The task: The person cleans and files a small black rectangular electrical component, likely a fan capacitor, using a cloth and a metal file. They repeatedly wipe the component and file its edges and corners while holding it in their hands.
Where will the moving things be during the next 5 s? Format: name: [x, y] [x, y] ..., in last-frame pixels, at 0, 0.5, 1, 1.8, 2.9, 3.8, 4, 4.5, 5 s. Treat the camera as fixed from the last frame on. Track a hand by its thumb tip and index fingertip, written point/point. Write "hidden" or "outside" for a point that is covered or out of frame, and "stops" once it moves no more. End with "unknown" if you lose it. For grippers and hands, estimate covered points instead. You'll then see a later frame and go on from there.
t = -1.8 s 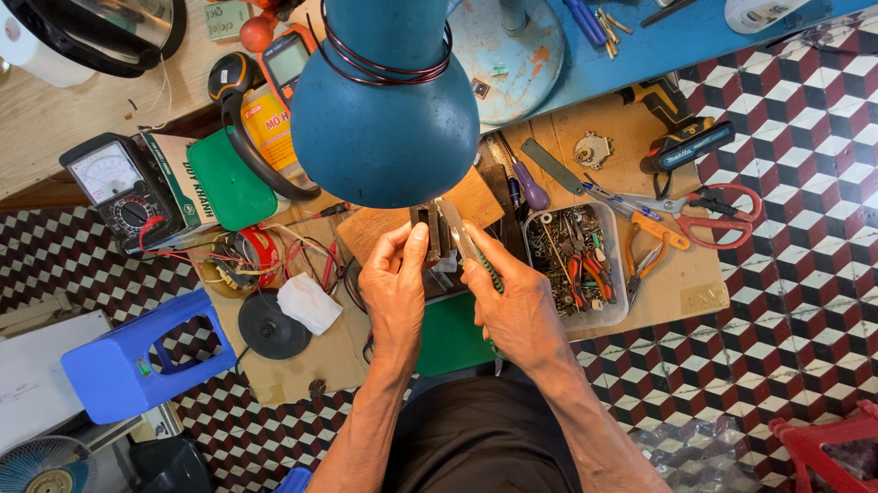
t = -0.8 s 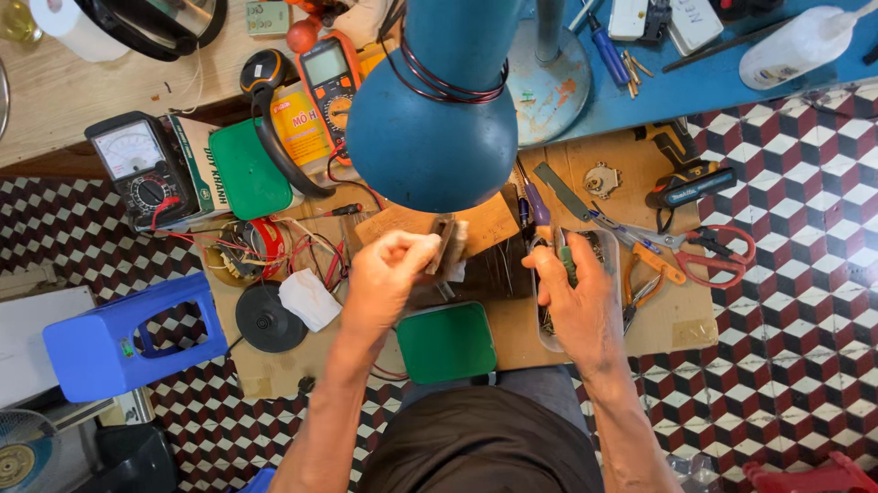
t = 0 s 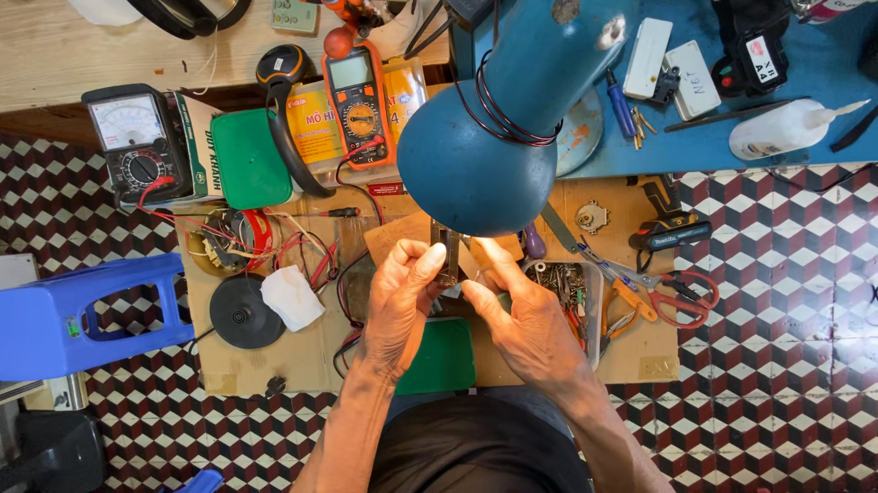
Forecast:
small black rectangular component: [446, 255] [447, 258] [443, 262] [449, 265] [453, 266] [453, 270] stops
left hand: [432, 251]/[432, 255] [435, 256]/[431, 260] [433, 256]/[440, 233] [435, 262]/[449, 232] [441, 269]/[455, 238] [443, 274]/[453, 244] stops

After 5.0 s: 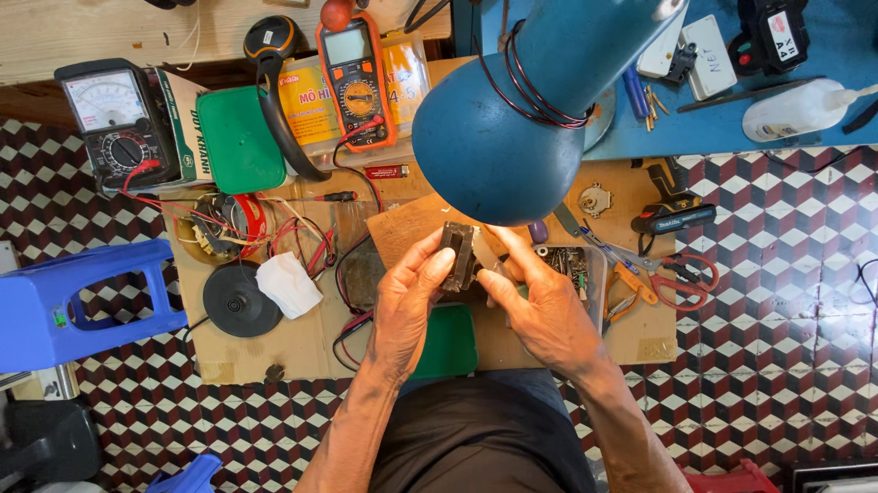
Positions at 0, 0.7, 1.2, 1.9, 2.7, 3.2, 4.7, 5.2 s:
small black rectangular component: [457, 256] [459, 257] [454, 251] [458, 254] [463, 253] [457, 258] [453, 197] [455, 207]
metal file with green handle: [505, 277] [504, 285] [528, 310] [499, 296] [502, 297] [547, 306] [543, 339] [488, 294]
left hand: [446, 258]/[458, 229] [446, 258]/[459, 229] [434, 249]/[455, 224] [445, 256]/[453, 219] [451, 260]/[462, 225] [442, 258]/[463, 228] [428, 200]/[453, 191] [435, 209]/[461, 194]
right hand: [483, 278]/[493, 221] [481, 284]/[487, 221] [511, 263]/[502, 231] [476, 284]/[487, 233] [482, 284]/[488, 239] [539, 255]/[526, 224] [545, 284]/[519, 258] [472, 262]/[480, 201]

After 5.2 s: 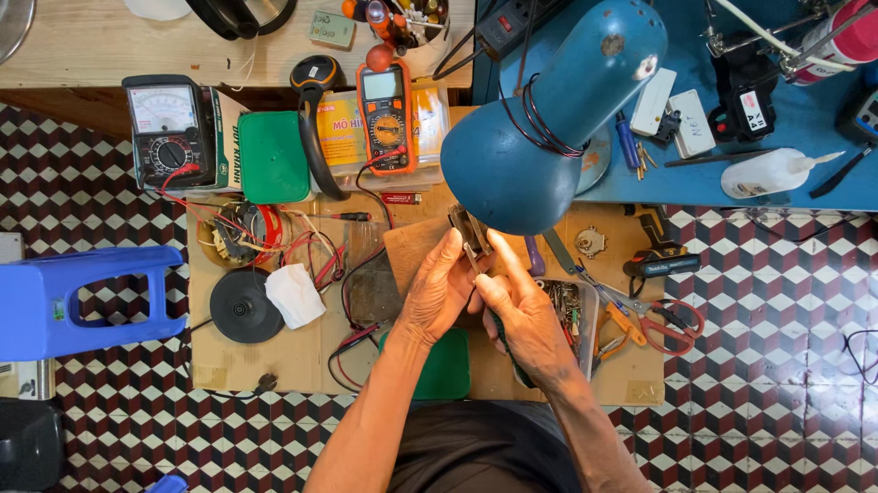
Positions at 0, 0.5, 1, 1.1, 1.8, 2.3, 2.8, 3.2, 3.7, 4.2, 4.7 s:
left hand: [452, 234]/[476, 224] [454, 234]/[477, 226] [457, 235]/[482, 226] [457, 235]/[483, 226] [459, 239]/[484, 229] [461, 239]/[485, 228] [462, 241]/[486, 228] [461, 241]/[484, 229] [465, 241]/[485, 231] [462, 239]/[481, 225] [465, 246]/[459, 220]
right hand: [483, 280]/[492, 230] [485, 279]/[495, 229] [488, 281]/[502, 229] [488, 280]/[502, 229] [487, 285]/[501, 231] [490, 287]/[503, 233] [491, 287]/[505, 232] [489, 287]/[504, 230] [490, 287]/[504, 233] [501, 290]/[509, 246] [498, 290]/[499, 251]

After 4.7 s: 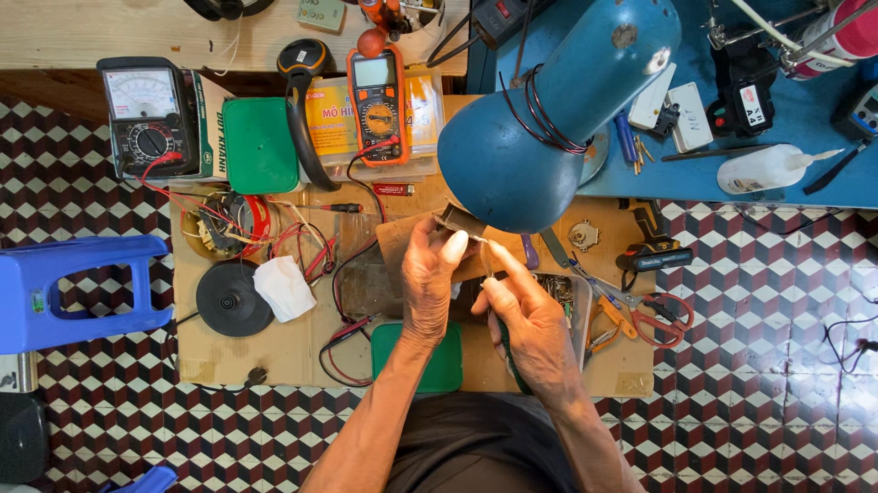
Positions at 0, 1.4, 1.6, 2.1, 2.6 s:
small black rectangular component: [462, 222] [449, 225] [444, 233] [432, 232] [435, 234]
metal file with green handle: [499, 315] [487, 313] [482, 304] [479, 293] [481, 294]
left hand: [458, 239]/[451, 212] [449, 250]/[430, 215] [444, 249]/[434, 217] [439, 243]/[441, 222] [442, 246]/[441, 224]
right hand: [492, 285]/[492, 244] [477, 280]/[485, 239] [468, 280]/[473, 237] [461, 272]/[465, 232] [460, 273]/[464, 231]

